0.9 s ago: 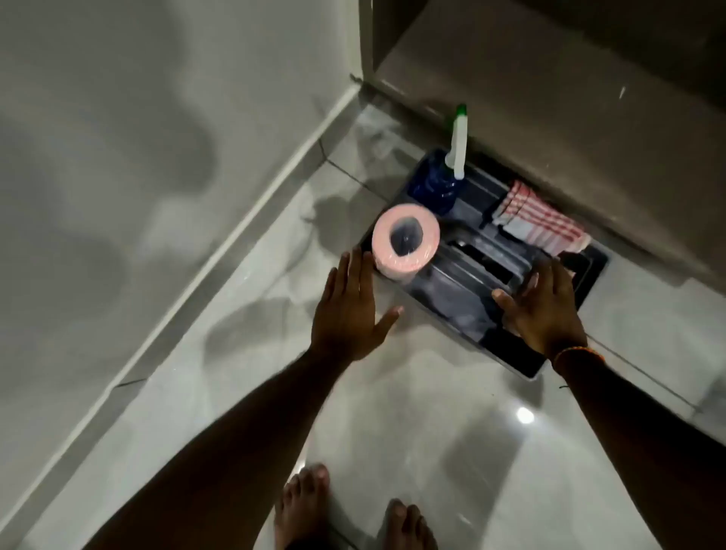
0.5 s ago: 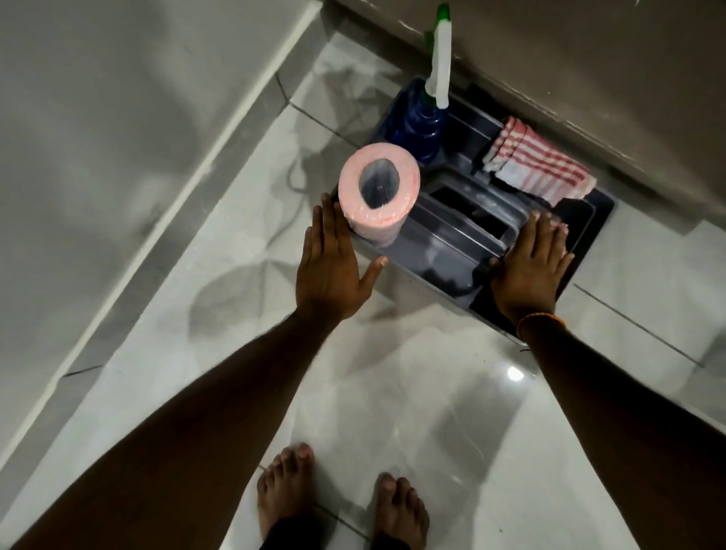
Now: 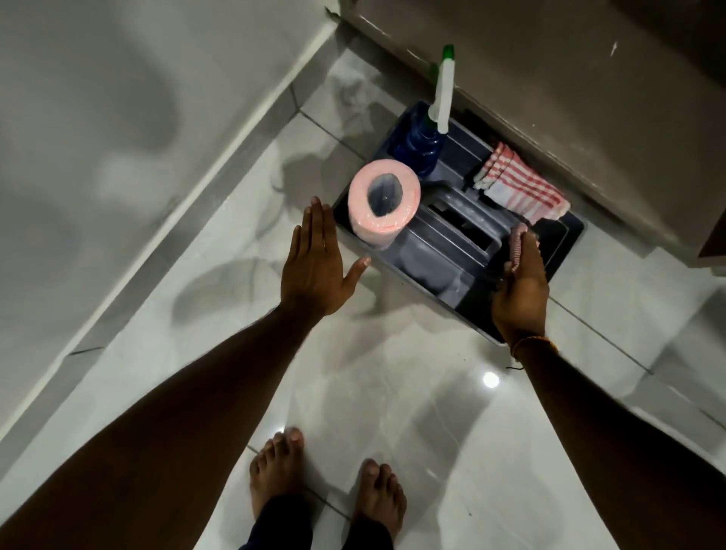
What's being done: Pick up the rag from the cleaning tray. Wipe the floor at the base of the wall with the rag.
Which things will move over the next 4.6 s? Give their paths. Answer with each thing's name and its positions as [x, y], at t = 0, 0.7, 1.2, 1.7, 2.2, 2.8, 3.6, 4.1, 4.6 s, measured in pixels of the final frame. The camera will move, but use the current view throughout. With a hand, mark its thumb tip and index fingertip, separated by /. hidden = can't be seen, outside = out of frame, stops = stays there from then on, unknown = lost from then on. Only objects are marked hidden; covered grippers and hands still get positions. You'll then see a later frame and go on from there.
small red-and-white checked rag: [518, 243] [290, 273] [263, 264] [301, 136] [172, 286] [176, 295] [218, 238] [156, 306] [295, 140]
left hand: [369, 257]/[322, 210] [185, 390]/[135, 360] [212, 386]/[163, 365] [214, 383]/[163, 360] [209, 383]/[160, 358] [203, 386]/[160, 362] [202, 386]/[157, 358] [200, 384]/[155, 358] [205, 374]/[157, 352]
right hand: [508, 279]/[526, 237] [301, 299]/[297, 264] [246, 307]/[252, 264] [264, 162]/[297, 131] [164, 332]/[161, 290] [190, 309]/[168, 307] [212, 276]/[204, 241] [180, 312]/[149, 315] [290, 165]/[292, 162]

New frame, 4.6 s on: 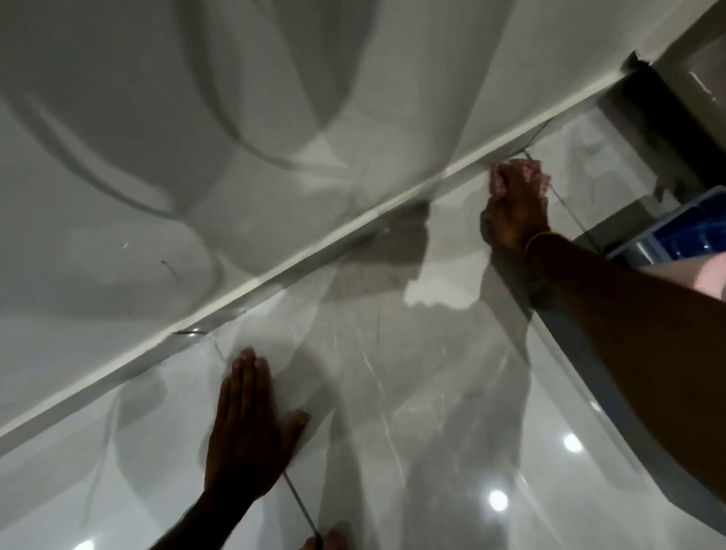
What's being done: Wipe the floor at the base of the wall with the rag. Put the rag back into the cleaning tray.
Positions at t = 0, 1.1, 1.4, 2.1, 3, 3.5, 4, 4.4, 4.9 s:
small red-and-white checked rag: [520, 179] [268, 351] [464, 225] [324, 285] [524, 179] [413, 243] [271, 357] [453, 431] outside
left hand: [301, 414]/[256, 362] [285, 426]/[232, 380] [287, 422]/[233, 381] [292, 419]/[234, 381] [291, 421]/[234, 379] [290, 417]/[233, 379] [287, 426]/[232, 377] [323, 459]/[269, 386] outside/[669, 467]
right hand: [502, 205]/[492, 201] [290, 379]/[250, 365] [450, 250]/[444, 213] [301, 327]/[300, 285] [497, 195]/[503, 175] [393, 271]/[402, 234] [289, 386]/[256, 374] [482, 486]/[445, 422] outside

